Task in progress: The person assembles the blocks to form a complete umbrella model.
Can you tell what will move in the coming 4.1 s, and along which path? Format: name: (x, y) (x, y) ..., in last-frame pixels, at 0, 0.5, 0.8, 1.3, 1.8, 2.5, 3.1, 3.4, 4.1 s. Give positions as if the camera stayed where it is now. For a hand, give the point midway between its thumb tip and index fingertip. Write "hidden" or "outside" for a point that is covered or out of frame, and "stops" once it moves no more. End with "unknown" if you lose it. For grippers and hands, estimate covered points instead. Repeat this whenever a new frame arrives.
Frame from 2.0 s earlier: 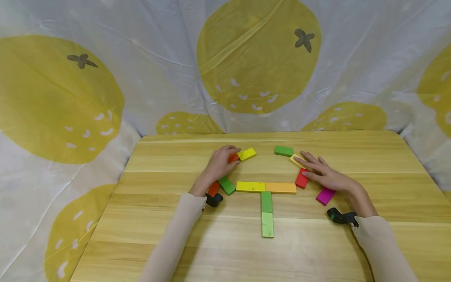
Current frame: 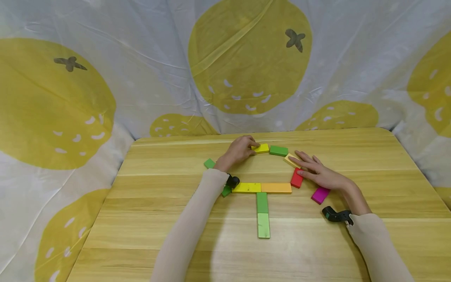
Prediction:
orange block: (226, 160) (226, 160) (226, 160) (226, 160) (229, 159) (242, 151) stops
left hand: (254, 149) (255, 149) (244, 148) (219, 161) (225, 161) (237, 155) stops

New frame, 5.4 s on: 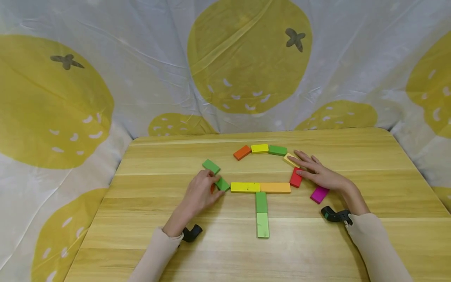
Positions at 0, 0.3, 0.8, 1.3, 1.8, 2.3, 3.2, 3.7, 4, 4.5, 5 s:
orange block: (242, 153) (242, 153) (242, 153) (242, 153) (242, 153) (242, 153) (243, 152) (239, 156) (237, 159) stops
left hand: (218, 186) (217, 181) (221, 178) (218, 182) (220, 181) (220, 180) (239, 151) (236, 158) (233, 161) stops

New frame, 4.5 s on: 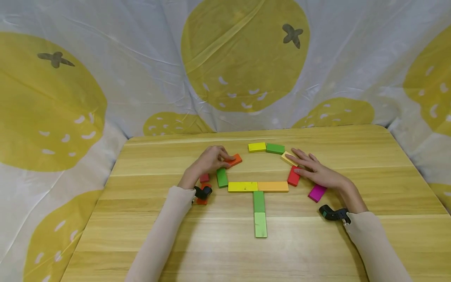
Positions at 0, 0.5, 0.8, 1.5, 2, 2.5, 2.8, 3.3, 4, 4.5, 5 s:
yellow block: (256, 146) (256, 146) (256, 146) (256, 146) (256, 146) (255, 151) (251, 155) (249, 156) stops
left hand: (228, 163) (228, 162) (226, 162) (225, 161) (242, 147) (247, 153) (242, 157) (240, 159) (238, 158) (244, 158) (245, 157)

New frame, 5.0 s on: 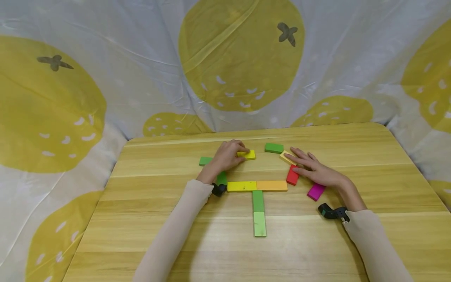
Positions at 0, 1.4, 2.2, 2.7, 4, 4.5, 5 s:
green block: (274, 148) (269, 152) (270, 153) (269, 153) stops
left hand: (244, 155) (261, 152) (260, 153) (263, 153) (258, 152) (236, 151) (212, 168)

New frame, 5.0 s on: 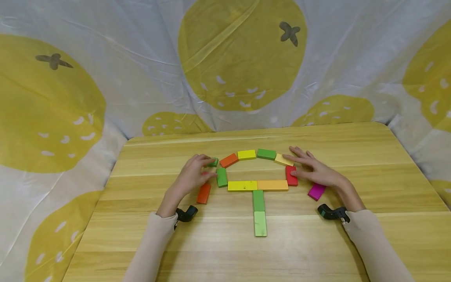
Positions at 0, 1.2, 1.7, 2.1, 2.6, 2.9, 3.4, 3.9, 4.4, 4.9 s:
orange block: (204, 193) (204, 193) (204, 193) (204, 193) (204, 193) (204, 193) (204, 193) (210, 197) (246, 241) (260, 261)
left hand: (212, 169) (215, 178) (216, 178) (209, 175) (202, 180) (199, 192) (200, 195) (206, 201) (241, 242) (258, 264)
right hand: (284, 166) (287, 176) (285, 169) (285, 169) unknown

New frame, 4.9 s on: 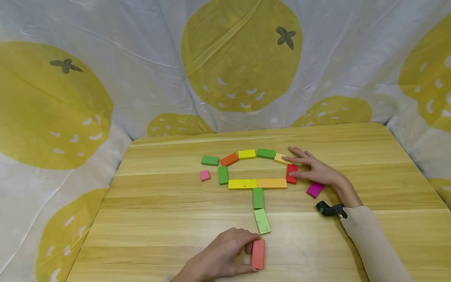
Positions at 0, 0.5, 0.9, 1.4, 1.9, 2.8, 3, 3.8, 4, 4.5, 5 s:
orange block: (258, 254) (268, 250) (264, 250) (263, 249) stops
left hand: (257, 258) (267, 254) (262, 253) (262, 247) stops

